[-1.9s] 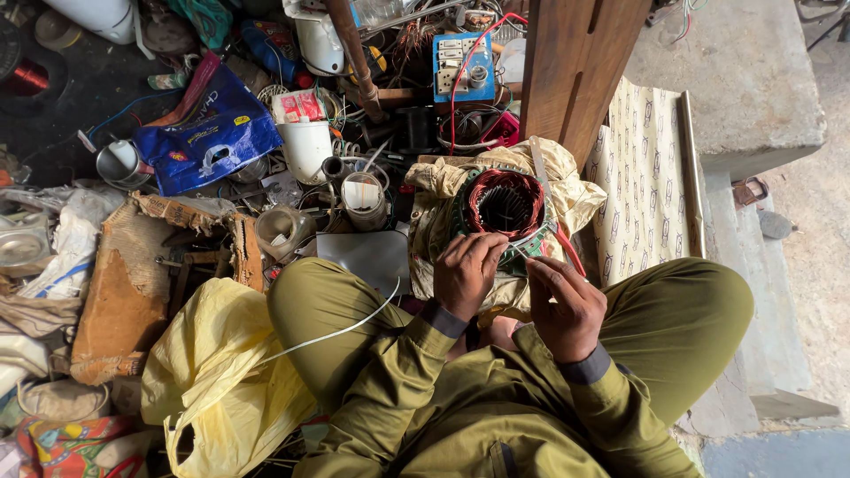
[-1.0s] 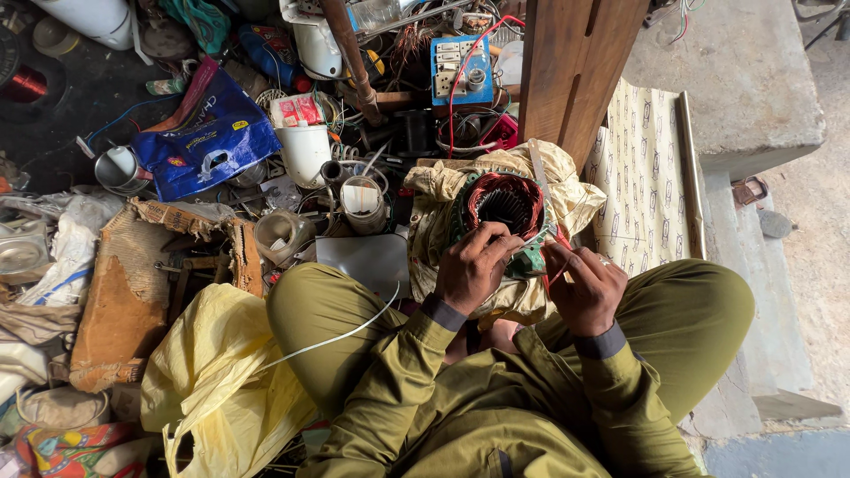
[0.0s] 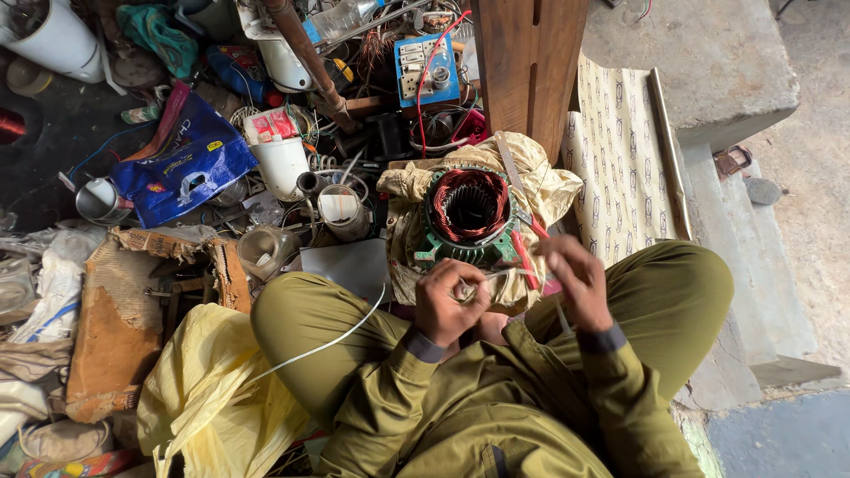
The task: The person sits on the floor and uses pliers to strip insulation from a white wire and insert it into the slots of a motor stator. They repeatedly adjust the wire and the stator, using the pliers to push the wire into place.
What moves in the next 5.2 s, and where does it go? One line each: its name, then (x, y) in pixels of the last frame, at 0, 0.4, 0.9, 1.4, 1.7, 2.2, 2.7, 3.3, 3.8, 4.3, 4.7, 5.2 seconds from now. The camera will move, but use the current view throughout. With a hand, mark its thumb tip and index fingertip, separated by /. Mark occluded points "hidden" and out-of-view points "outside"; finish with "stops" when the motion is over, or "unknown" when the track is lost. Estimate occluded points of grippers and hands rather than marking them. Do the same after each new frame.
red-handled pliers: (527, 242) (529, 234) (582, 348) (524, 330) (522, 330) (524, 332) (522, 335) (505, 336) (498, 328) (544, 328) (568, 285) (523, 198)
short white wire: (518, 272) (545, 283) (500, 258) (505, 272) (503, 273) (498, 277) (490, 276) (481, 275) (476, 276) (486, 279) (482, 276) (477, 273)
left hand: (489, 281)/(481, 281) (493, 290)/(486, 286) (479, 272)/(476, 270) (491, 282)/(491, 271) (495, 284)/(491, 275) (498, 286)/(492, 278) (482, 284)/(522, 289) (444, 271)/(475, 265) (439, 270)/(476, 253) (428, 272)/(461, 280) (459, 269)/(487, 287) (467, 268)/(489, 249)
right hand: (547, 256)/(537, 254) (522, 256)/(535, 225) (590, 385)/(570, 340) (529, 361)/(517, 317) (524, 359)/(513, 321) (525, 370)/(518, 355) (528, 377)/(516, 357) (507, 377)/(503, 347) (500, 368)/(502, 350) (523, 351)/(522, 328) (535, 313)/(534, 314) (510, 218)/(518, 195)

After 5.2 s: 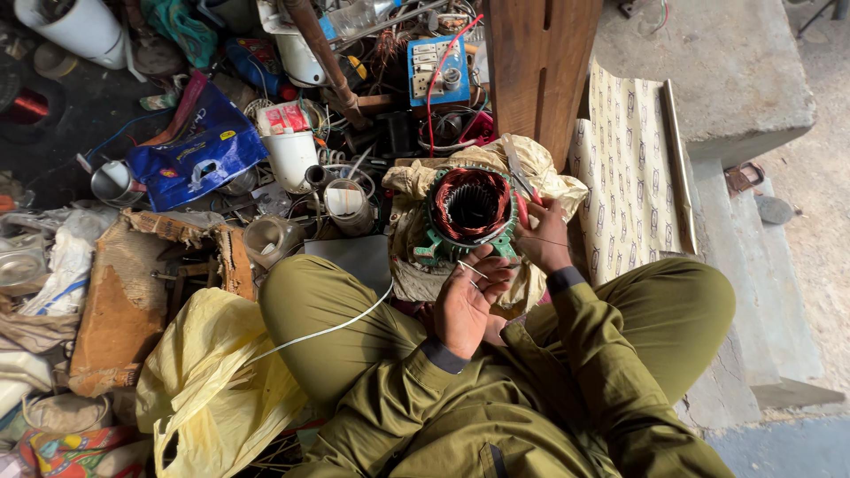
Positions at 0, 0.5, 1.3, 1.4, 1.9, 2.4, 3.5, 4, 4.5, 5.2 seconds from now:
red-handled pliers: (523, 199) (525, 217) stops
short white wire: (474, 271) (476, 279) (514, 253) (502, 250) (489, 267) (509, 291) (513, 294) (521, 287) (509, 262) (476, 238)
left hand: (465, 266)/(488, 248) (494, 274)/(500, 270) (494, 238)/(491, 230) (476, 227)/(476, 218) (470, 269)/(467, 255) (482, 297)/(493, 284) (498, 296)/(507, 280) (487, 282)/(512, 261) (495, 269)/(499, 244) (469, 250)/(461, 226)
right hand: (512, 221)/(521, 198) (519, 250)/(525, 219) (546, 282)/(548, 272) (527, 284)/(527, 275) (519, 273)/(519, 258) (535, 306)/(552, 297) (528, 303)/(549, 288) (530, 295)/(571, 292) (527, 274)/(580, 250) (483, 249)/(532, 212)

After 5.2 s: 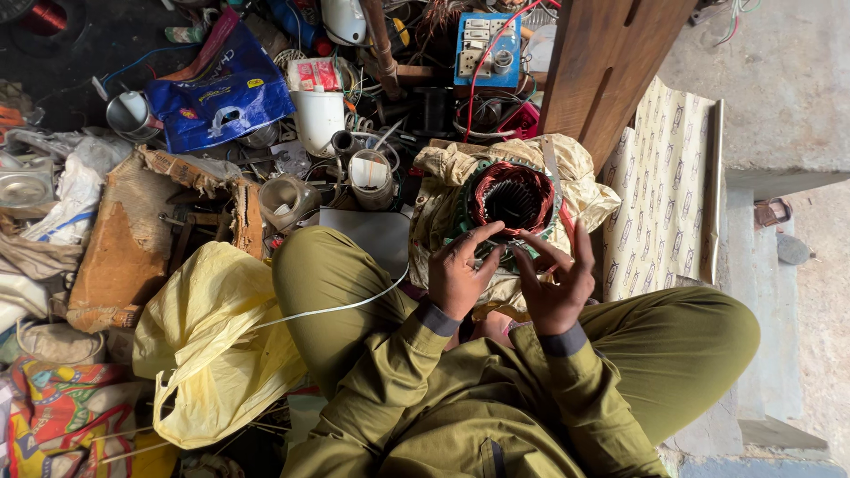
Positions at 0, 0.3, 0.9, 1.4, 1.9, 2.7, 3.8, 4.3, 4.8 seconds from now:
short white wire: (511, 239) (514, 242) (537, 243) (519, 269) (502, 296) hidden hidden hidden hidden
left hand: (500, 250)/(497, 224) (510, 251)/(505, 230) (514, 247)/(527, 231) (515, 240)/(514, 224) (522, 275)/(486, 233) (522, 300)/(542, 291) (539, 312)/(554, 300) (535, 306)/(555, 298) (542, 306)/(566, 293)
right hand: (516, 251)/(581, 224) (525, 255)/(579, 231) (548, 252)/(598, 230) (584, 312)/(657, 336) (535, 327)/(548, 302) (634, 327)/(651, 323) (598, 345)/(640, 322) (597, 343)/(636, 321) (570, 319)/(617, 296)

